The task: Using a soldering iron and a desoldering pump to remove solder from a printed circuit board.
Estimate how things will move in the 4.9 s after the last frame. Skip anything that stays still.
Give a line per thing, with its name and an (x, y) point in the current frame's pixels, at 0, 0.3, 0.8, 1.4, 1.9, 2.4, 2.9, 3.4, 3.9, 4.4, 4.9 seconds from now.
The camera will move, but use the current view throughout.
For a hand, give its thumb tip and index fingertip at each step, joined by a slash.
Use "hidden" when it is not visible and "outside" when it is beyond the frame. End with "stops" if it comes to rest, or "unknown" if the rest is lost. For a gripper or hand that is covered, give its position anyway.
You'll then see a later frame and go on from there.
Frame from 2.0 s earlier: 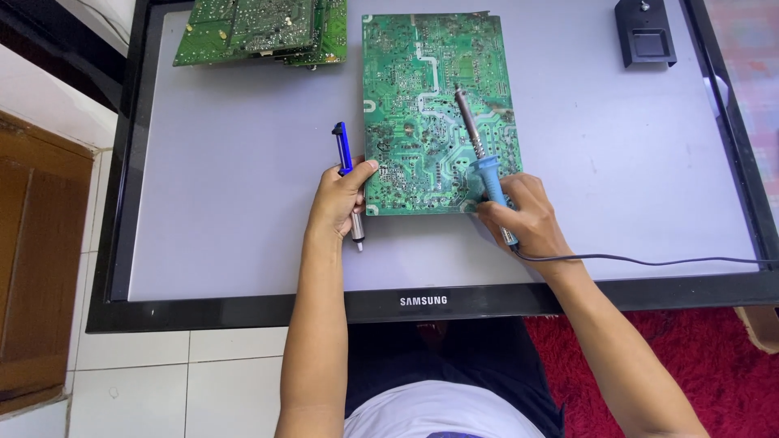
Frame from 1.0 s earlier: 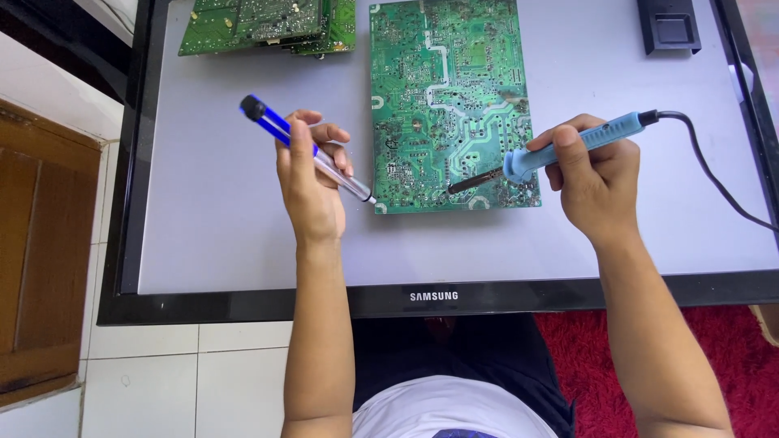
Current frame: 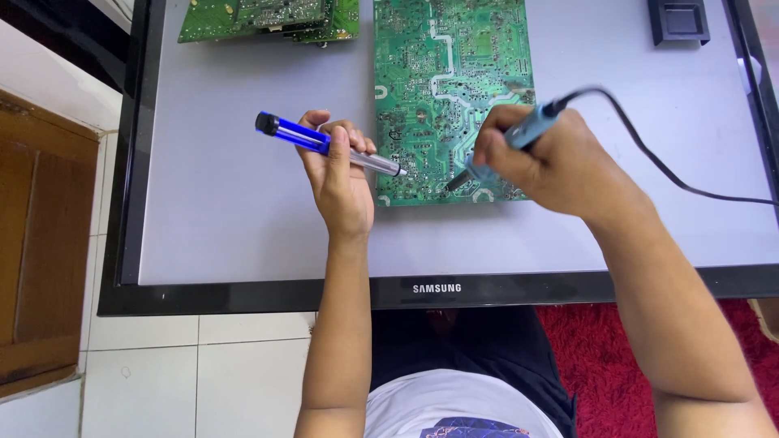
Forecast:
light blue soldering iron: (505, 146) (547, 124) (547, 137) (539, 138) (533, 138) (532, 139) (498, 159) (465, 153) (465, 154) (467, 158) (476, 172)
blue and silver desoldering pump: (331, 146) (320, 151) (334, 146) (319, 162) (333, 154) (323, 155) (329, 153) (327, 149) (320, 152) (296, 161) (310, 160)
left hand: (337, 132)/(327, 119) (326, 137)/(315, 125) (342, 132)/(337, 121) (302, 147)/(342, 155) (341, 143)/(356, 138) (326, 141)/(341, 137) (333, 139)/(349, 143) (329, 135)/(342, 138) (320, 136)/(331, 141) (289, 147)/(302, 148) (299, 146)/(317, 146)
right hand: (485, 136)/(479, 165) (540, 97)/(555, 99) (549, 108)/(592, 99) (531, 119)/(574, 101) (524, 120)/(567, 103) (523, 124)/(566, 107) (473, 169)/(498, 143) (437, 165)/(456, 148) (437, 163)/(459, 150) (441, 171)/(458, 156) (450, 186)/(464, 174)

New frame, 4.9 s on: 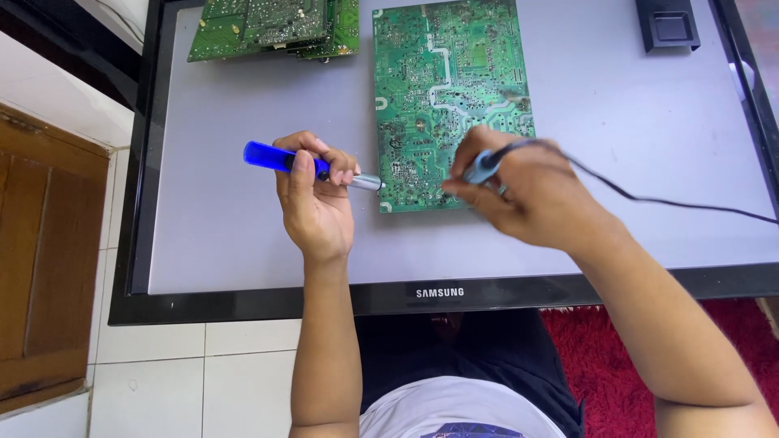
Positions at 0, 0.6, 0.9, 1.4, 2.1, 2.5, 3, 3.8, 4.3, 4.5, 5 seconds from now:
light blue soldering iron: (473, 175) (479, 151) (523, 136) (533, 166) (538, 156) (558, 148) (630, 143) (563, 149) stops
blue and silver desoldering pump: (314, 168) (344, 166) (373, 160) (400, 161) (385, 164) (413, 164) (434, 158) (341, 171) (347, 159) stops
left hand: (304, 154)/(320, 155) (339, 151)/(350, 152) (374, 147)/(383, 146) (398, 145)/(412, 142) (385, 149)/(397, 142) (414, 148)/(427, 141) (455, 156)/(454, 147) (307, 155)/(351, 173) (350, 152)/(367, 151) stops
right hand: (449, 190)/(462, 178) (453, 158)/(471, 151) (508, 121)/(533, 119) (521, 157)/(545, 148) (526, 142)/(548, 136) (560, 128)/(579, 125) (641, 116)/(673, 114) (566, 130)/(592, 126) stops

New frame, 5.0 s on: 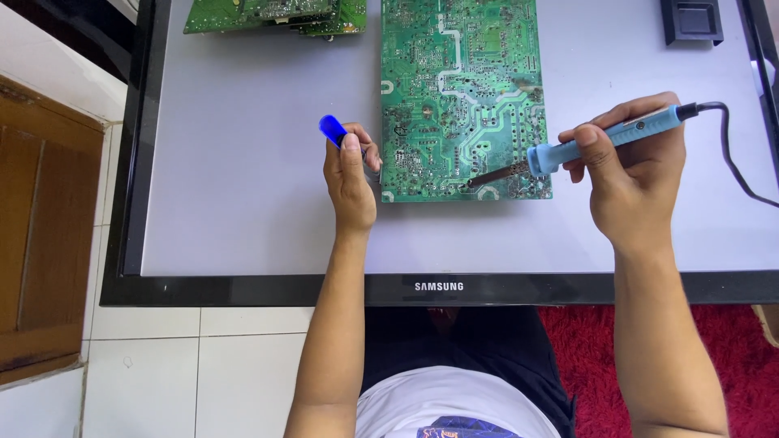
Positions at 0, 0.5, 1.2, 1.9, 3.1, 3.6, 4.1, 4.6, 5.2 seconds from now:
light blue soldering iron: (577, 147) (553, 165) (563, 127) (513, 114) (533, 95) (507, 100) (492, 109) (466, 143) (487, 107)
blue and silver desoldering pump: (348, 148) (348, 151) (346, 155) (338, 160) stops
left hand: (349, 140)/(370, 144) (346, 142)/(366, 149) (343, 149)/(364, 153) (331, 152)/(354, 155) (328, 155)/(351, 158) (326, 154)/(350, 159) (328, 155)/(351, 159) (322, 153)/(345, 158) (323, 149)/(345, 155)
right hand: (582, 126)/(609, 122) (531, 163)/(546, 154) (554, 101)/(585, 108) (492, 99)/(520, 103) (524, 63)/(546, 65) (487, 81)/(514, 79) (474, 88)/(503, 86) (445, 154)/(467, 146) (469, 98)/(484, 105)

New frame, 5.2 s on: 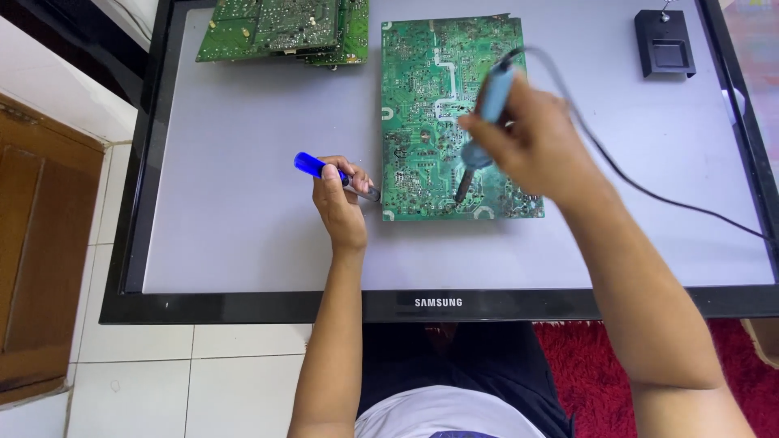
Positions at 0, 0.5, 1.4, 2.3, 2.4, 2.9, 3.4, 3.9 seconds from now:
light blue soldering iron: (483, 130) (561, 151) (614, 177) (575, 174) (573, 172) (513, 166) (523, 176) (536, 153)
blue and silver desoldering pump: (337, 179) (330, 159) (429, 172) (342, 181) (344, 181) (358, 163) (351, 162) (352, 158)
left hand: (328, 169)/(349, 174) (318, 149)/(341, 155) (427, 159)/(443, 170) (308, 179)/(351, 187) (317, 172)/(357, 190) (365, 155)/(383, 150) (356, 153)/(370, 154) (359, 148)/(370, 151)
right hand: (466, 123)/(480, 129) (575, 121)/(593, 129) (645, 148)/(661, 159) (593, 146)/(608, 153) (584, 147)/(604, 154) (489, 175)/(500, 175) (505, 177)/(508, 182) (519, 148)/(533, 149)

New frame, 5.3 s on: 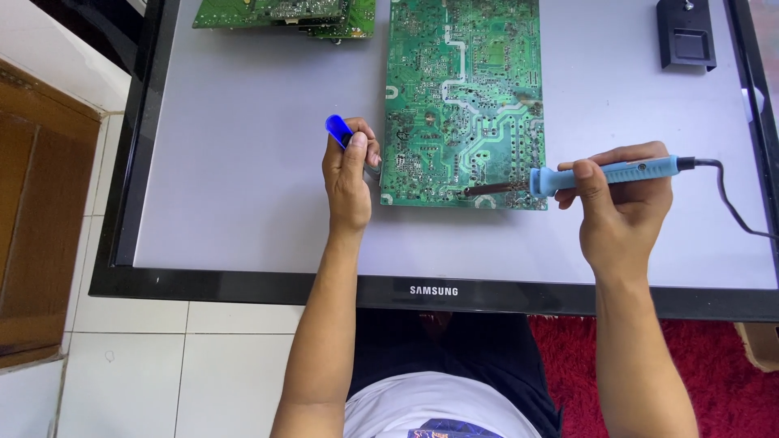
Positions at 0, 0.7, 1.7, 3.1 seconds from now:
light blue soldering iron: (575, 178) (580, 180) (580, 179) (528, 187)
right hand: (581, 159)/(602, 162) (609, 153)/(624, 169) (599, 155)/(617, 165) (501, 183)/(524, 189)

